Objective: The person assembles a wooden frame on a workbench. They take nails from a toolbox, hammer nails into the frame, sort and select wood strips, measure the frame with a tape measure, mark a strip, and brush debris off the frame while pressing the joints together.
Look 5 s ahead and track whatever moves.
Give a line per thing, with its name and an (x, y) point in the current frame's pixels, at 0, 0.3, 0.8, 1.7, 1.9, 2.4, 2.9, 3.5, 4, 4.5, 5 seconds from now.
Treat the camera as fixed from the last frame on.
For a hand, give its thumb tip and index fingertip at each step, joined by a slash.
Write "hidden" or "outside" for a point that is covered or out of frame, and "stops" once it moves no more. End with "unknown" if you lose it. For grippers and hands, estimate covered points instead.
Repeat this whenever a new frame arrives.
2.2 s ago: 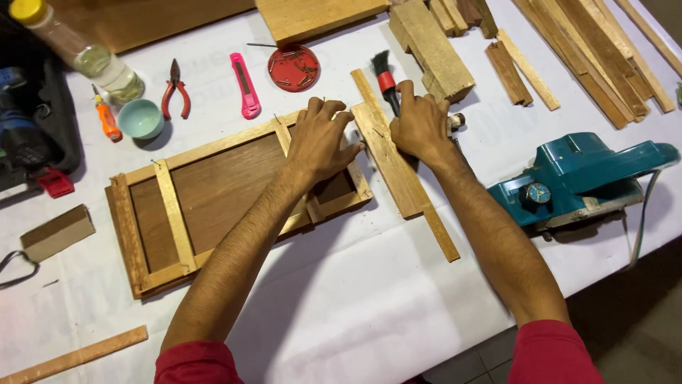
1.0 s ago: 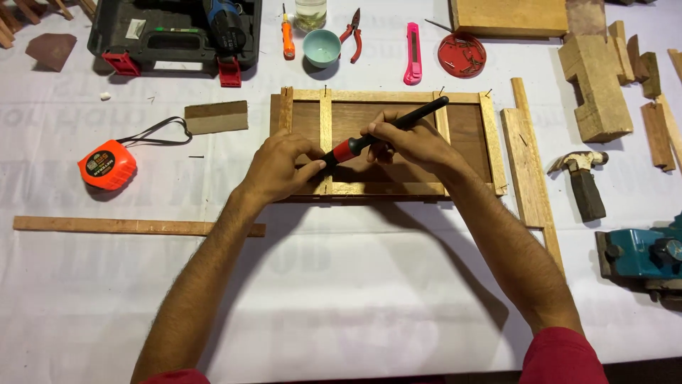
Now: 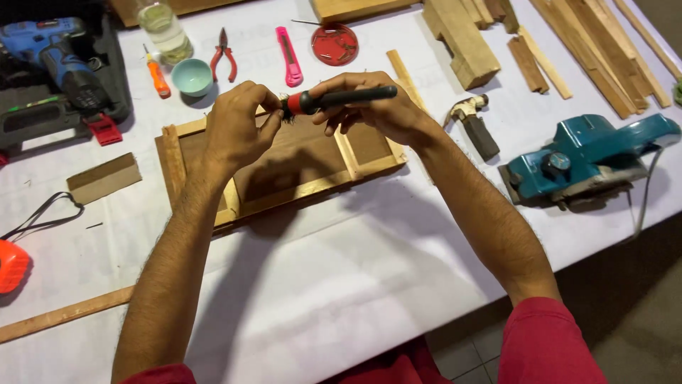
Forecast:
black brush with red collar: (332, 99) (417, 124) (440, 125) (446, 118) stops
folded brown sandpaper: (104, 178) (104, 178) (104, 178) (104, 178) (104, 178) (104, 178) (104, 178) (110, 172) (115, 168) (92, 165) (148, 165)
left hand: (278, 113)/(272, 109) (388, 113)/(389, 80) (441, 145)/(435, 120) (369, 125)/(359, 97) (326, 137)/(310, 113) (226, 174)/(207, 156) (111, 206)/(93, 190) (112, 190)/(92, 168) (113, 185)/(100, 173) (65, 156)/(59, 164) (140, 166)/(98, 184)
right hand: (342, 94)/(316, 88) (422, 128)/(411, 121) (446, 122)/(457, 119) (391, 110)/(401, 99) (346, 127)/(352, 114) (245, 169)/(251, 158) (120, 199)/(122, 186) (129, 181)/(121, 164) (138, 172)/(125, 157) (100, 149)/(98, 143) (166, 130)/(178, 146)

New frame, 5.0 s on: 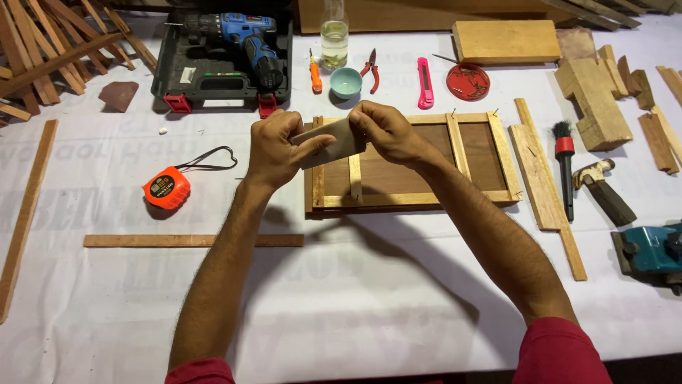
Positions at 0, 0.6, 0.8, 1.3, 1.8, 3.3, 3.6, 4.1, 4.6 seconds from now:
folded brown sandpaper: (328, 142) (411, 147) (421, 145) (397, 142) (366, 187) (360, 178) (359, 165) (353, 142) (358, 170)
left hand: (332, 139)/(296, 145) (413, 176)/(401, 134) (417, 178)/(409, 141) (383, 160)/(387, 155) (356, 202)/(355, 189) (341, 197)/(356, 177) (341, 186)/(354, 162) (341, 155)/(348, 138) (343, 196)/(355, 171)
right hand: (354, 117)/(353, 132) (445, 112)/(429, 134) (454, 110)/(436, 131) (440, 112)/(423, 126) (389, 190)/(369, 181) (386, 195)/(367, 175) (377, 184)/(365, 162) (375, 154)/(357, 134) (378, 193)/(365, 169)

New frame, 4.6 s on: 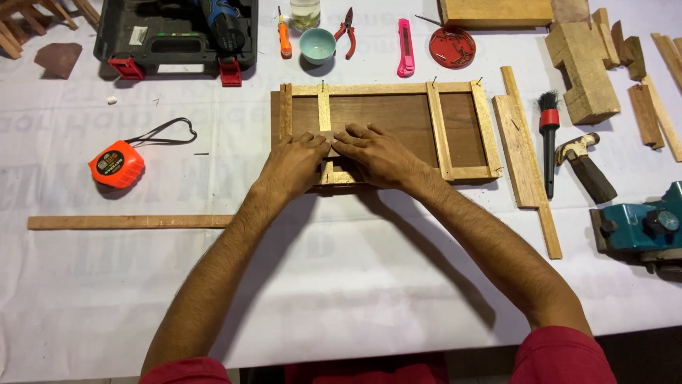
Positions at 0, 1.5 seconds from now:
left hand: (312, 171)/(325, 144) (320, 160)/(319, 158)

